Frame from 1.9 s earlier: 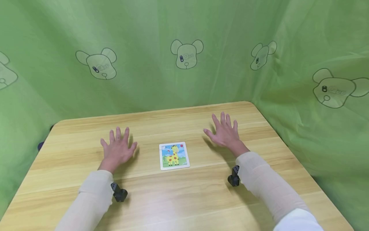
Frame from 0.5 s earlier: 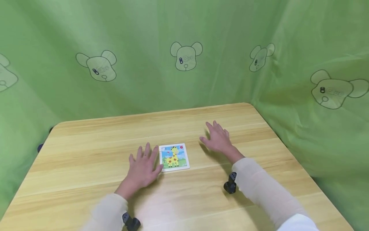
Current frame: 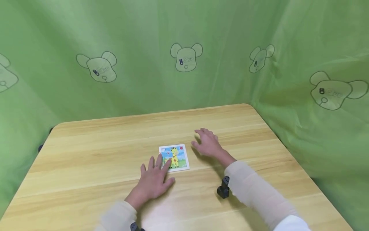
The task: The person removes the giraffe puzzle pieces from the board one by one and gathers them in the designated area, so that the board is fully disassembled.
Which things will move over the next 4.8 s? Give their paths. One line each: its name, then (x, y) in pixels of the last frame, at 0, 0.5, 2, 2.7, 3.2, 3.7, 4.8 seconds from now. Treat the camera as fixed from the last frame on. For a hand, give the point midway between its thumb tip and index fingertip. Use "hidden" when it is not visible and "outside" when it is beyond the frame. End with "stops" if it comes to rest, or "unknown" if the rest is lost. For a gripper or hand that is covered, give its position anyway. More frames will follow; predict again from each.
right hand: (202, 135) (191, 141) (175, 151) stops

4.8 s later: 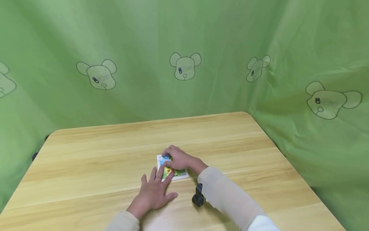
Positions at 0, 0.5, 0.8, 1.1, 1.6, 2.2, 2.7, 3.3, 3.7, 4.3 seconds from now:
blue sky puzzle piece with cloud: (164, 159) (164, 158) (164, 157) (164, 157) (170, 155) (185, 153) (193, 151) stops
right hand: (172, 158) (171, 157) (171, 157) (171, 157) (177, 155) (192, 152) (200, 151) (201, 151) (201, 150) (196, 148)

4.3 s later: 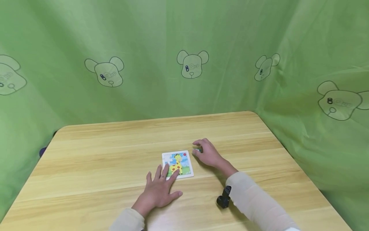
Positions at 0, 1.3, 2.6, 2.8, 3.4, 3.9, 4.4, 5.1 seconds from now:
giraffe head puzzle piece: (176, 156) (176, 156) (176, 157) (175, 157) (176, 157) (176, 157) (177, 156) (184, 154)
right hand: (202, 147) (181, 158) (181, 157) (181, 155) (181, 155) (182, 155) (182, 155) (189, 153)

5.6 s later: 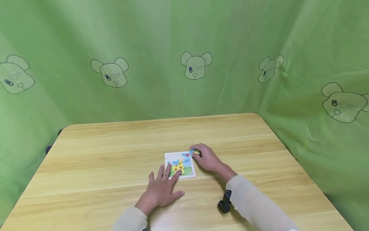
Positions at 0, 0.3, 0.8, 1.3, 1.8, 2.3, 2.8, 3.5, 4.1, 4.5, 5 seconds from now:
giraffe head puzzle piece: (195, 152) (200, 152) (206, 152) (209, 152) (212, 152) stops
right hand: (200, 150) (205, 150) (211, 150) (214, 150) (217, 150) (219, 150) (218, 151) (218, 151) (217, 149) (213, 149) (202, 154)

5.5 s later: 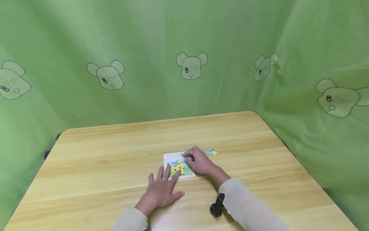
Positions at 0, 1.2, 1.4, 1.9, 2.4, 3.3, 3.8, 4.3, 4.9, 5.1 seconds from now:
blue puzzle piece with red sun: (185, 157) (185, 157) (186, 158) (186, 158) (186, 156) (190, 153) (196, 152) (202, 151) (209, 151) (212, 151)
right hand: (193, 158) (191, 159) (191, 159) (191, 158) (192, 155) (196, 152) (202, 151) (207, 150) (215, 150) (217, 150)

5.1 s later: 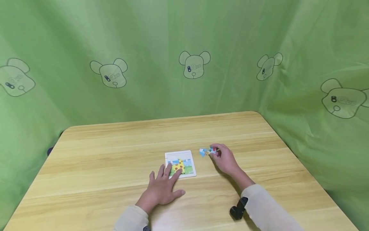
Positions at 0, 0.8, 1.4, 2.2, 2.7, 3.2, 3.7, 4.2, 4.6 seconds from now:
blue puzzle piece with red sun: (213, 151) (219, 152) (223, 152) (224, 153) (224, 153) (224, 153) (223, 152) (223, 152) hidden
right hand: (219, 150) (224, 151) (229, 151) (231, 151) (231, 151) (231, 151) (230, 147) (223, 146) (216, 148)

